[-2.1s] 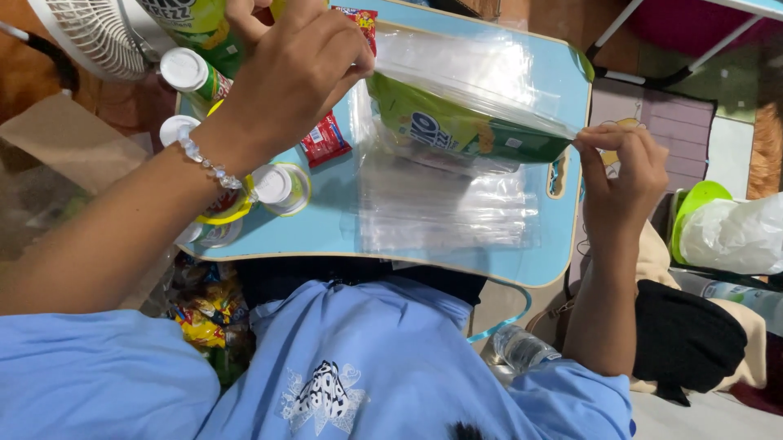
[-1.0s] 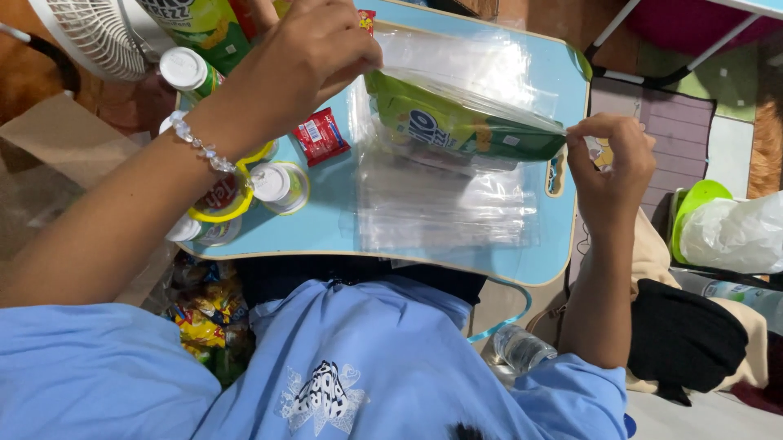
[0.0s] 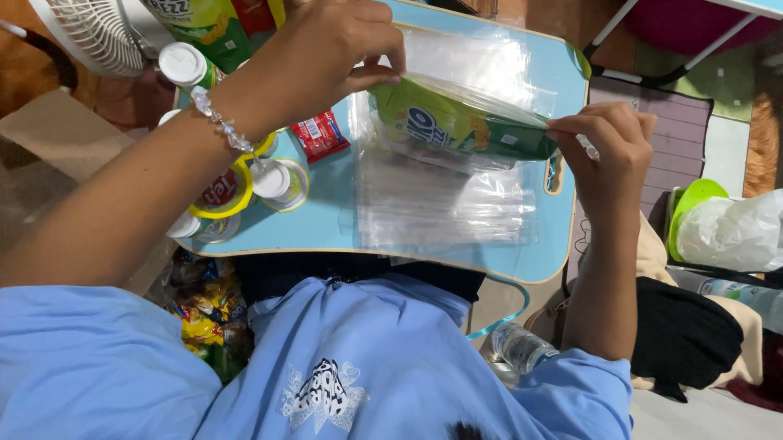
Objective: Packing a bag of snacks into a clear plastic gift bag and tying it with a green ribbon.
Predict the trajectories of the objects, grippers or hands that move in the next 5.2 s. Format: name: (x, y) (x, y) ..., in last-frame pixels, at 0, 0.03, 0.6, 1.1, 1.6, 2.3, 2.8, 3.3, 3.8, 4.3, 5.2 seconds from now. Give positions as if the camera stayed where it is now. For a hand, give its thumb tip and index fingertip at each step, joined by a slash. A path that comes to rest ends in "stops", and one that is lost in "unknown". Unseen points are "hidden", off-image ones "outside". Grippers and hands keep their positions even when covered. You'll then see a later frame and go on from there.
left hand: (389, 75)/(385, 74) (387, 73)/(384, 74) (389, 65)/(384, 69) (388, 70)/(396, 61) (392, 65)/(386, 74) (388, 69)/(381, 77) (384, 76)/(383, 85) (401, 84)/(408, 60) (404, 72)/(394, 82) (363, 67)/(393, 76) (372, 65)/(401, 78)
right hand: (548, 125)/(555, 126) (549, 125)/(554, 128) (548, 126)/(560, 130) (546, 126)/(554, 117) (547, 130)/(549, 129) (546, 132)/(547, 132) (547, 133)/(542, 141) (525, 132)/(551, 131) (528, 123)/(534, 128) (531, 124)/(532, 126) (533, 121)/(530, 121)

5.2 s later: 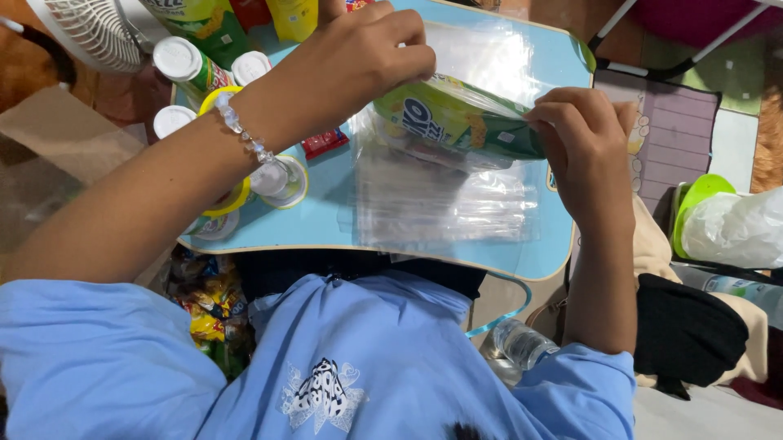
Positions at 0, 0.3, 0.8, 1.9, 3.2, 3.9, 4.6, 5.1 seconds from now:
left hand: (373, 57)/(404, 71) (391, 61)/(411, 75) (423, 80)/(426, 59) (390, 58)/(417, 76) (415, 68)/(416, 85) (437, 96)/(430, 82) (392, 59)/(418, 62) (426, 74)/(438, 87)
right hand: (537, 115)/(535, 114) (534, 116)/(534, 118) (509, 115)/(534, 108) (517, 112)/(522, 116) (504, 109)/(514, 113) (495, 120)/(511, 119) (490, 95)/(502, 106) (493, 109)/(499, 110)

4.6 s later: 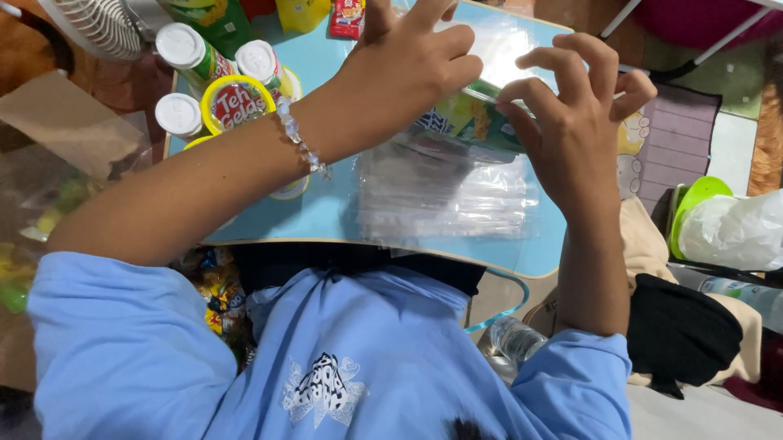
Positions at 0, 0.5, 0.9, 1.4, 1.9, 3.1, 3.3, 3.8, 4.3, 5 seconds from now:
clear gift bag filled with snacks: (465, 115) (465, 116) (464, 118) (466, 118) (465, 117) (464, 112) (465, 110) (470, 114) (479, 109) (486, 107)
sheet of round stickers: hidden hidden hidden hidden hidden hidden hidden hidden (595, 163) (611, 184)
left hand: (400, 53)/(427, 57) (434, 69)/(446, 82) (447, 72)/(457, 74) (430, 49)/(442, 84) (452, 43)/(447, 89) (449, 69)/(449, 104) (458, 69)/(451, 103) (465, 64)/(458, 96) (452, 53)/(453, 97) (467, 56)/(452, 98)
right hand: (498, 92)/(509, 103) (500, 106)/(506, 107) (498, 102)/(510, 107) (494, 83)/(503, 104) (502, 84)/(498, 107) (502, 86)/(507, 117) (506, 84)/(510, 116) (516, 113)/(531, 102) (570, 173)/(574, 160) (610, 186)/(624, 193)

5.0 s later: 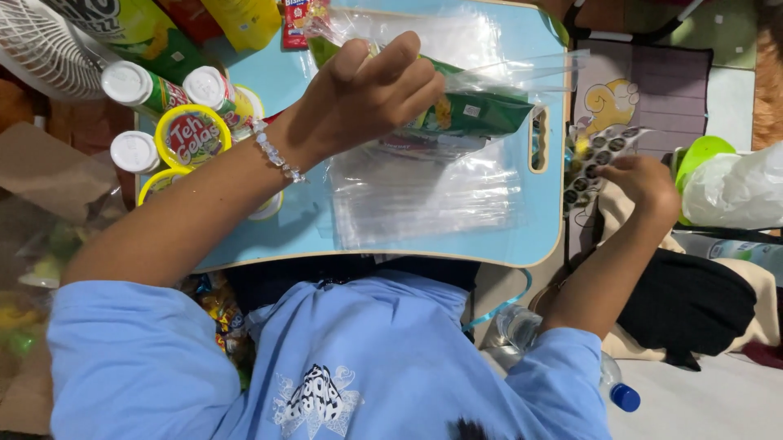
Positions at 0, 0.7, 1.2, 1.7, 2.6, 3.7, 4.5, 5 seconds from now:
clear gift bag filled with snacks: (434, 106) (420, 105) (422, 109) (421, 111) (421, 111) (416, 109) (413, 111) (412, 114)
green ribbon: hidden hidden hidden hidden (470, 47) (442, 86) (440, 96) (434, 111)
left hand: (405, 58)/(399, 102) (389, 54)/(396, 99) (401, 57)/(401, 99) (407, 56)/(403, 96) (410, 59)/(408, 93) (393, 63)/(395, 98) (406, 69)/(398, 101) (411, 72)/(397, 108)
right hand: (598, 161)/(614, 167) (593, 38)/(588, 30) unknown

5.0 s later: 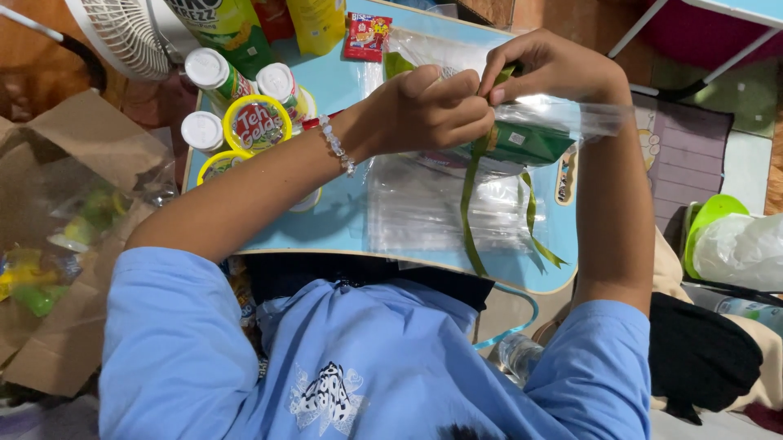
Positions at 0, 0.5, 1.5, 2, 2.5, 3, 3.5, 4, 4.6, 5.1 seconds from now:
clear gift bag filled with snacks: (472, 127) (474, 128) (477, 112) (474, 91) (474, 93) (472, 101) stops
green ribbon: (487, 128) (482, 133) (471, 126) (461, 107) (452, 123) (458, 122) (447, 130) (494, 112) (595, 125) (512, 123)
left hand: (479, 89)/(458, 120) (455, 86)/(449, 123) (448, 47)/(441, 90) (437, 15)/(442, 45) (440, 15)/(445, 45) (452, 28)/(448, 73) (441, 36)/(449, 76) (451, 29)/(451, 72) (449, 25)/(450, 72) (442, 23)/(442, 72)
right hand: (493, 98)/(483, 95) (507, 61)/(512, 51) (556, 144)/(556, 141) (533, 175)/(529, 160) (461, 203)/(451, 190) (442, 190)/(440, 156) (436, 173)/(452, 126) (524, 183)/(515, 111) (695, 301)/(733, 197) (602, 191)/(583, 196)

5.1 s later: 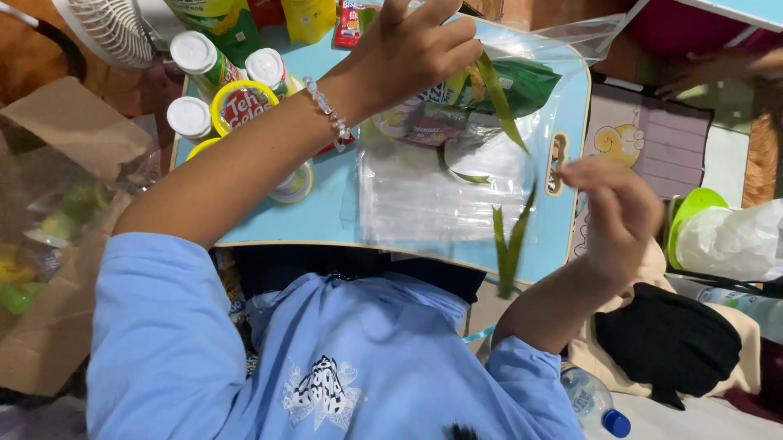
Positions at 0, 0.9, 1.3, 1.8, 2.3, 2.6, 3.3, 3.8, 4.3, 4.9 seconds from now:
green ribbon: (504, 112) (449, 139) (460, 132) (469, 115) (463, 123) (495, 113) (534, 63) (524, 50) (521, 50) (523, 43)
left hand: (435, 11)/(435, 60) (449, 20)/(443, 61) (449, 26)/(439, 70) (448, 26)/(440, 67) (451, 28)/(439, 70) (459, 31)/(443, 65) (484, 39)/(451, 44) (431, 38)/(451, 67) (429, 45)/(452, 70) (454, 81)/(450, 77)
right hand: (592, 180)/(574, 184) (459, 157)/(462, 159) (496, 125)/(490, 129) (583, 64)/(590, 65) (458, 127)/(477, 136) (486, 95)/(488, 113) outside/(529, 3) outside outside outside

